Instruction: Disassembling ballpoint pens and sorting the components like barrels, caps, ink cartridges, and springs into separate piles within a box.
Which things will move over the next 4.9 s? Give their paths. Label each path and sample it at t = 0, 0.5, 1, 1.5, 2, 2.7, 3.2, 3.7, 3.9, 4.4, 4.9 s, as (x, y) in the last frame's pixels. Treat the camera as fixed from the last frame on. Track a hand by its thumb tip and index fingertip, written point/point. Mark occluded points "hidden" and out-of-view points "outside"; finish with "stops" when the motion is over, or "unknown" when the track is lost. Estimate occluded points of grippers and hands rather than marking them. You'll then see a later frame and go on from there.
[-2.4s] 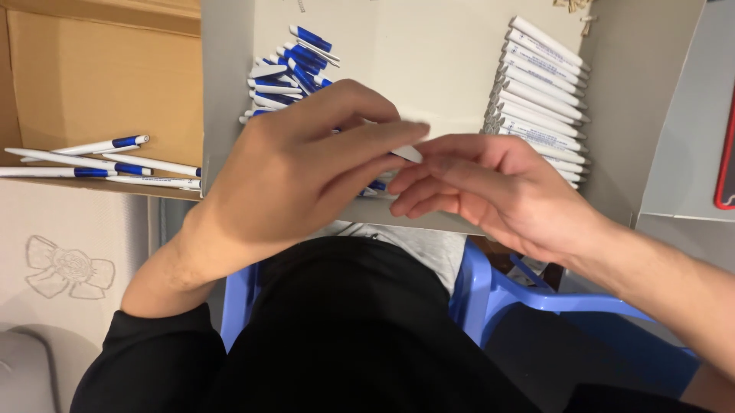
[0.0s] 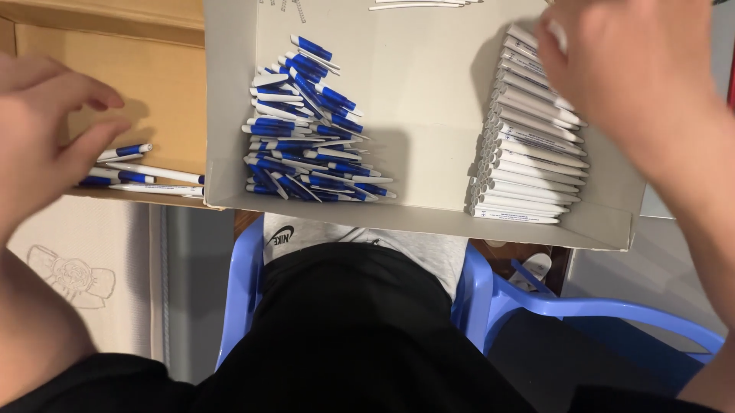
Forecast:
white ballpoint pen (barrel): (115, 154) (110, 138) (45, 67) (415, 136) (427, 129) (426, 124) (429, 131) (430, 147) (429, 154) (428, 160) (425, 178)
blue pen cap with white clip: (132, 149) (133, 138) (187, 135) (263, 132) (377, 126) (370, 107) (368, 113) (375, 143) (372, 151) (367, 159) (362, 163)
left hand: (123, 115)/(114, 103) (130, 145)/(134, 135) (103, 84)/(95, 75) (346, 132)/(330, 118) (373, 142)/(371, 129) (360, 137)/(363, 108) (368, 146)/(364, 103) (369, 165)/(372, 147) (365, 173)/(368, 167) (362, 176)/(348, 203) (358, 184)/(348, 213)
right hand: (558, 11)/(584, 21) (521, 106)/(531, 112) (557, 94)/(555, 102) (461, 170)/(474, 123) (476, 134)/(468, 136) (500, 130)/(492, 173) (485, 145)/(488, 177) (493, 149)/(485, 172) (493, 153)/(488, 178) (493, 159)/(486, 184) (499, 180)/(491, 195)

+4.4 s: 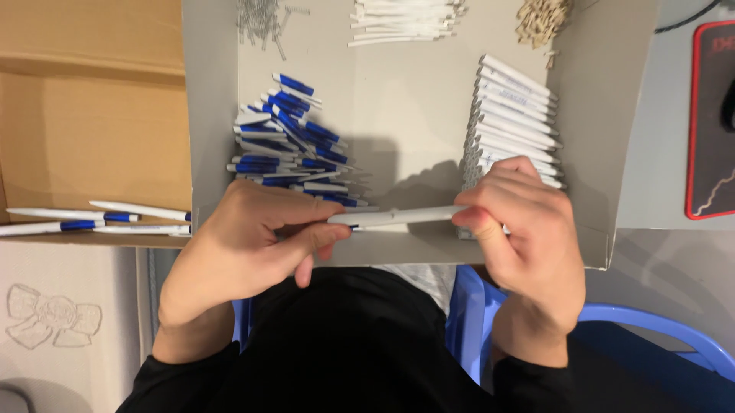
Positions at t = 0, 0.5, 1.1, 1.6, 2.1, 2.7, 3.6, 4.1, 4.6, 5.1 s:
white ballpoint pen (barrel): (404, 216) (401, 234) (407, 215) (410, 208) (413, 192) (408, 193) (408, 194) (410, 195) (410, 199) (413, 205)
blue pen cap with white clip: (346, 219) (339, 229) (362, 219) (359, 203) (355, 188) (353, 195) (356, 195) (356, 194) (358, 200) (363, 206)
left hand: (343, 226)/(332, 252) (338, 242)/(331, 268) (357, 228)/(360, 208) (363, 202)/(330, 257) (347, 192)/(354, 174) (348, 198)/(352, 182) (351, 205)/(347, 182) (346, 201)/(363, 177) (347, 204)/(367, 185) (345, 215)/(359, 201)
right hand: (466, 208)/(464, 225) (473, 229)/(468, 238) (460, 225)/(453, 212) (463, 208)/(468, 218) (459, 198)/(459, 189) (463, 188)/(463, 191) (453, 195)/(448, 195) (444, 204)/(436, 188) (445, 207)/(438, 189) (446, 210)/(435, 198)

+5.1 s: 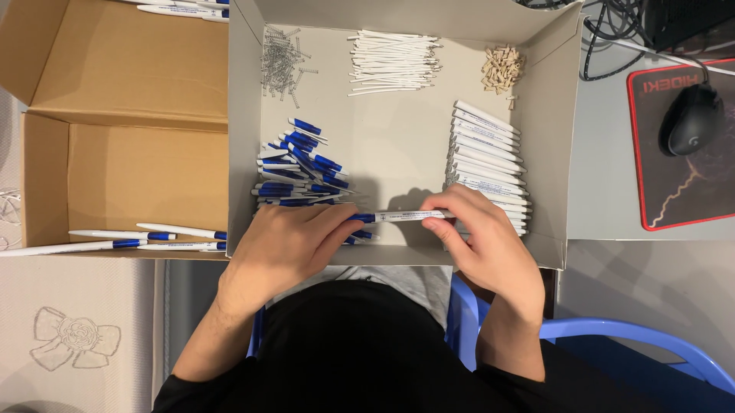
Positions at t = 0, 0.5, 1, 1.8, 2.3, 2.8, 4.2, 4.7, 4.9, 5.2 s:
white ballpoint pen (barrel): (402, 216) (402, 218) (401, 218) (400, 219) (401, 222) (404, 217) (426, 216) stops
blue pen cap with white clip: (363, 217) (364, 220) (363, 219) (363, 217) (365, 220) (364, 215) (304, 201) (273, 184) (280, 186) (280, 186)
left hand: (349, 224)/(360, 213) (351, 225)/(360, 218) (349, 222)/(362, 213) (350, 221)/(367, 204) (350, 223)/(367, 207) (349, 221)/(366, 201) (297, 200)/(305, 182) (260, 190)/(261, 180) (247, 202)/(267, 192) (272, 210)/(272, 189)
right hand: (429, 220)/(420, 211) (429, 219)/(416, 214) (426, 224)/(415, 215) (422, 219)/(404, 212) (415, 228)/(402, 211) (419, 225)/(405, 213) (428, 223)/(424, 219) (423, 225)/(422, 218) stops

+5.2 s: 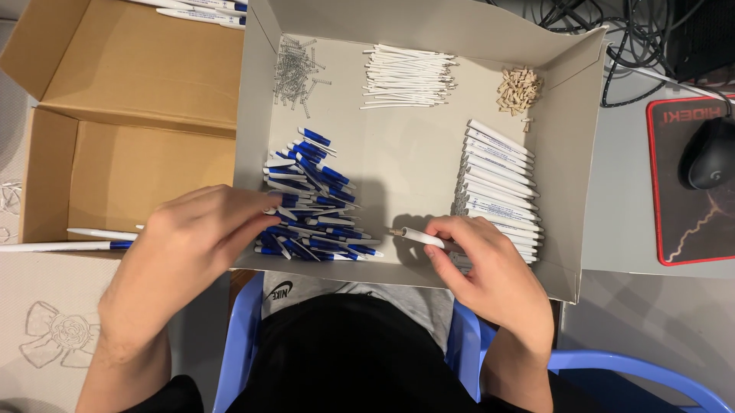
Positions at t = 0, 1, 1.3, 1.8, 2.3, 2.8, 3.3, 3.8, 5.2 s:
white ballpoint pen (barrel): (431, 240) (426, 238) (427, 243) (427, 238) (433, 236) (462, 227) (497, 208) (492, 233) hidden
thin white ink cartridge: hidden hidden hidden (384, 233) (376, 232) (366, 221) (356, 198) (358, 198) (367, 232)
small metal spring: hidden hidden hidden hidden hidden (408, 220) (399, 189) (399, 191) (425, 228)
left hand: (276, 223)/(277, 202) (341, 233)/(334, 218) (397, 242)/(399, 231) (364, 229)/(364, 233) (329, 224)/(339, 234) (304, 220)/(309, 224) (299, 210)/(307, 200) (300, 207)/(308, 201) (313, 236)/(315, 232)
right hand: (431, 248)/(430, 243) (429, 247)/(420, 236) (430, 251)/(420, 240) (432, 246)/(422, 236) (439, 244)/(431, 235) (469, 238)/(462, 225) (514, 222)/(508, 203) (504, 236)/(503, 225) (436, 234)/(436, 233)

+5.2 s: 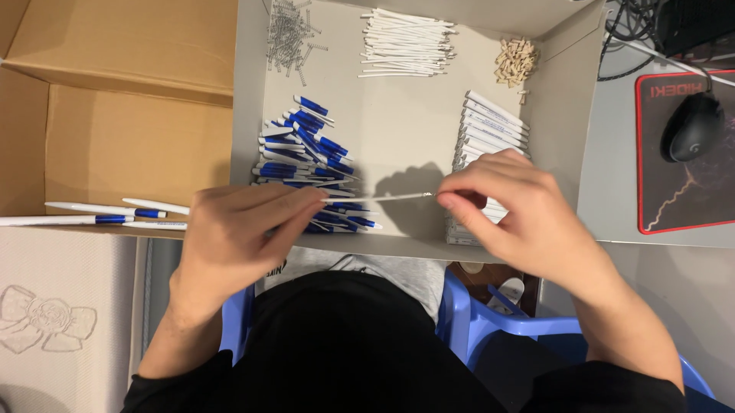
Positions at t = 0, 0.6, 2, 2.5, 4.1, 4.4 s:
thin white ink cartridge: (373, 198) (339, 175) (397, 92) (399, 45) hidden hidden
small metal spring: (431, 194) (366, 86) hidden hidden hidden hidden
left hand: (318, 203)/(320, 198) (286, 193)/(288, 189) (315, 185)/(322, 172) (316, 188)/(321, 178) (162, 201)/(166, 182) (169, 211)/(174, 208)
right hand: (441, 199)/(441, 199) (374, 90)/(368, 93) (411, 93)/(408, 93) (423, 42)/(417, 44) unknown

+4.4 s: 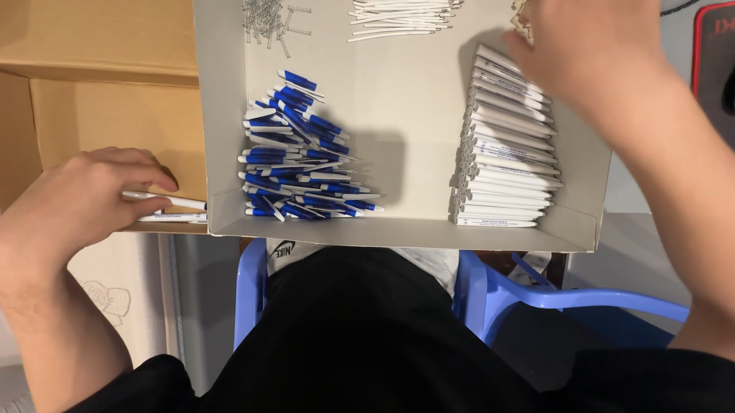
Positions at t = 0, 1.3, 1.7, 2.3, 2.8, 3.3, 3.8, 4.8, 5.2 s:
white and blue ballpoint pen: (170, 201) (404, 165) (411, 160) (409, 160) (405, 154) (404, 164) (402, 178) (410, 165) (410, 168)
left hand: (164, 200)/(170, 195) (386, 196)/(376, 158) (363, 170)/(367, 155) (363, 170)/(367, 148) (368, 167)/(370, 136) (367, 163)/(369, 153) (371, 187)/(372, 182) (367, 174)/(375, 146) (364, 169)/(370, 164)
right hand: (506, 38)/(552, 30) (464, 176)/(453, 169) (463, 160)/(453, 154) (469, 154)/(461, 176) (455, 164)/(457, 174) (446, 169)/(434, 163) (476, 172)/(441, 171) (447, 170)/(443, 159) (461, 157)/(459, 180)

